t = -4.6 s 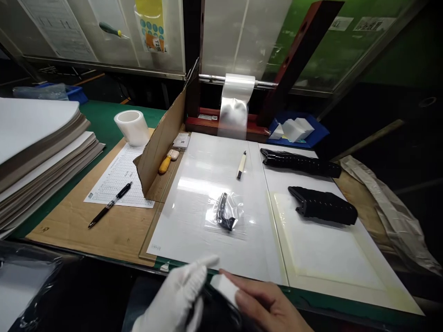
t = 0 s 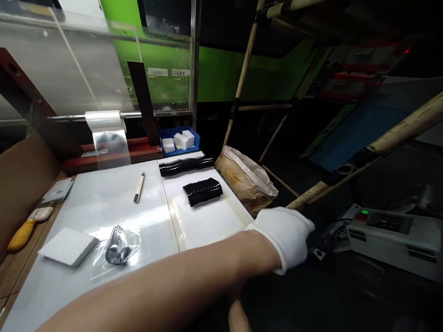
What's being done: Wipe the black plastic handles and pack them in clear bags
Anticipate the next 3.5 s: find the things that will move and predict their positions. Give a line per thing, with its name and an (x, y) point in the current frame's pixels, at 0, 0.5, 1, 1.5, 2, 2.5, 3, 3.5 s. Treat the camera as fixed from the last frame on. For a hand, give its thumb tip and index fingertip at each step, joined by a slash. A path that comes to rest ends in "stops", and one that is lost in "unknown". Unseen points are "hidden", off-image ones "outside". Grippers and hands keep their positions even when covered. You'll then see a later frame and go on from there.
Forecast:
black curved plastic handle: (114, 248) (114, 248) (114, 248) (114, 248) (114, 248) (101, 295) (95, 285) (95, 285)
black curved plastic handle: hidden (262, 219) (117, 280) (123, 227) (108, 232) (111, 254) (119, 250) (119, 250)
cream utility knife: (139, 187) (139, 187) (139, 187) (139, 187) (139, 187) (139, 187) (144, 180) (112, 192)
clear plastic film bag: (116, 249) (116, 249) (116, 249) (122, 248) (117, 253) (121, 269) stops
left hand: (307, 251)/(324, 248) (260, 232)/(261, 226) unknown

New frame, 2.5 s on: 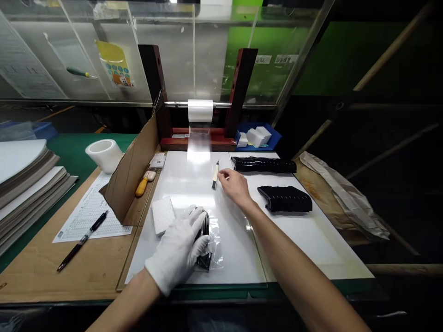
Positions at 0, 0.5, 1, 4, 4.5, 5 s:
black curved plastic handle: (201, 258) (197, 247) (197, 247) outside hidden hidden
black curved plastic handle: (206, 227) (205, 225) (205, 225) outside outside hidden
cream utility knife: (215, 175) (228, 168) (198, 172) hidden (222, 184) (222, 184)
clear plastic film bag: (208, 242) (203, 239) (203, 239) outside outside hidden
left hand: (204, 236)/(207, 217) (198, 207)/(197, 185) (194, 192)/(193, 168) outside outside (229, 226)/(227, 217)
right hand: (216, 177)/(219, 178) (220, 175)/(220, 173) (202, 174)/(200, 175) unknown

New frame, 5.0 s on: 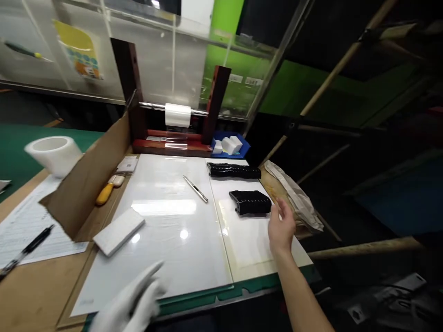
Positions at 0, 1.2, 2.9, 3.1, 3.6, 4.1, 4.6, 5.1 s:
black curved plastic handle: hidden hidden (131, 294) (123, 325) (135, 301) outside outside outside
white sponge pad: (119, 231) (119, 231) (162, 269) (154, 287) outside (138, 309) (152, 284) (128, 301)
left hand: (199, 231)/(198, 222) (243, 252)/(240, 249) (143, 287)/(150, 272) (143, 300)/(147, 277) (125, 330)/(137, 302) outside/(132, 308) outside/(133, 305) (96, 310)/(135, 289)
right hand: (270, 202)/(273, 198) (263, 238)/(259, 230) (141, 304)/(127, 284) (144, 311)/(132, 293) outside (139, 323)/(122, 309) (142, 308)/(130, 296) (139, 305)/(117, 296)

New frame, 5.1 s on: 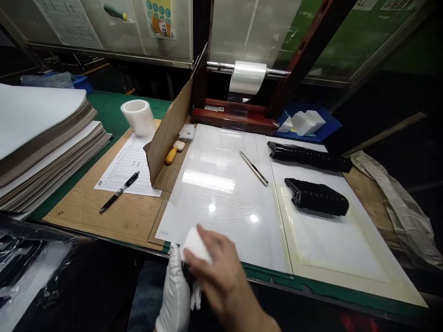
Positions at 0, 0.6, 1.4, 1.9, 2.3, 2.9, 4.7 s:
black curved plastic handle: (188, 274) (198, 265) (207, 279) (204, 272) (202, 267) (201, 270) (183, 267)
white sponge pad: (196, 247) (211, 245) (215, 265) (228, 249) (222, 244) (222, 248) (203, 242)
left hand: (177, 244)/(197, 239) (190, 237)/(203, 232) (203, 252)/(211, 244) unknown
right hand: (209, 255)/(193, 241) (223, 257)/(211, 234) (231, 265)/(217, 252) (229, 256)/(219, 238) (232, 254)/(215, 236) (231, 258)/(217, 237) (205, 258)/(191, 240)

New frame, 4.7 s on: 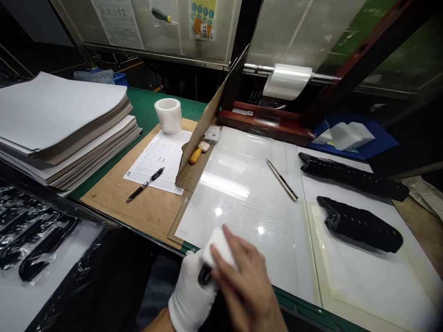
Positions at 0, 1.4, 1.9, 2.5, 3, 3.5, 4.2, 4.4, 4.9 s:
black curved plastic handle: (206, 274) hidden (406, 329) (228, 222) (219, 237) (235, 226) (259, 220) (256, 216) (255, 213)
white sponge pad: (219, 249) (205, 178) stops
clear plastic film bag: hidden hidden hidden hidden hidden (265, 150) (258, 201) (254, 227) (260, 212)

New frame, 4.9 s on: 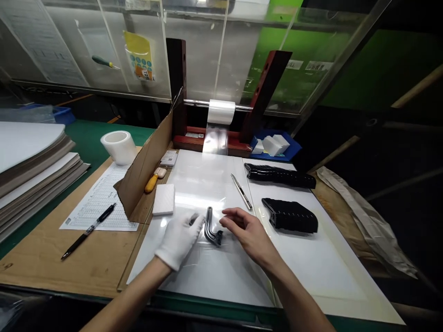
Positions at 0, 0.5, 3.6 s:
white sponge pad: (164, 199) (164, 199) (196, 307)
left hand: (204, 215)/(202, 229) (192, 227)/(192, 224) (182, 329)/(183, 302)
right hand: (223, 218)/(220, 214) (247, 237)/(241, 234) (190, 321)/(183, 291)

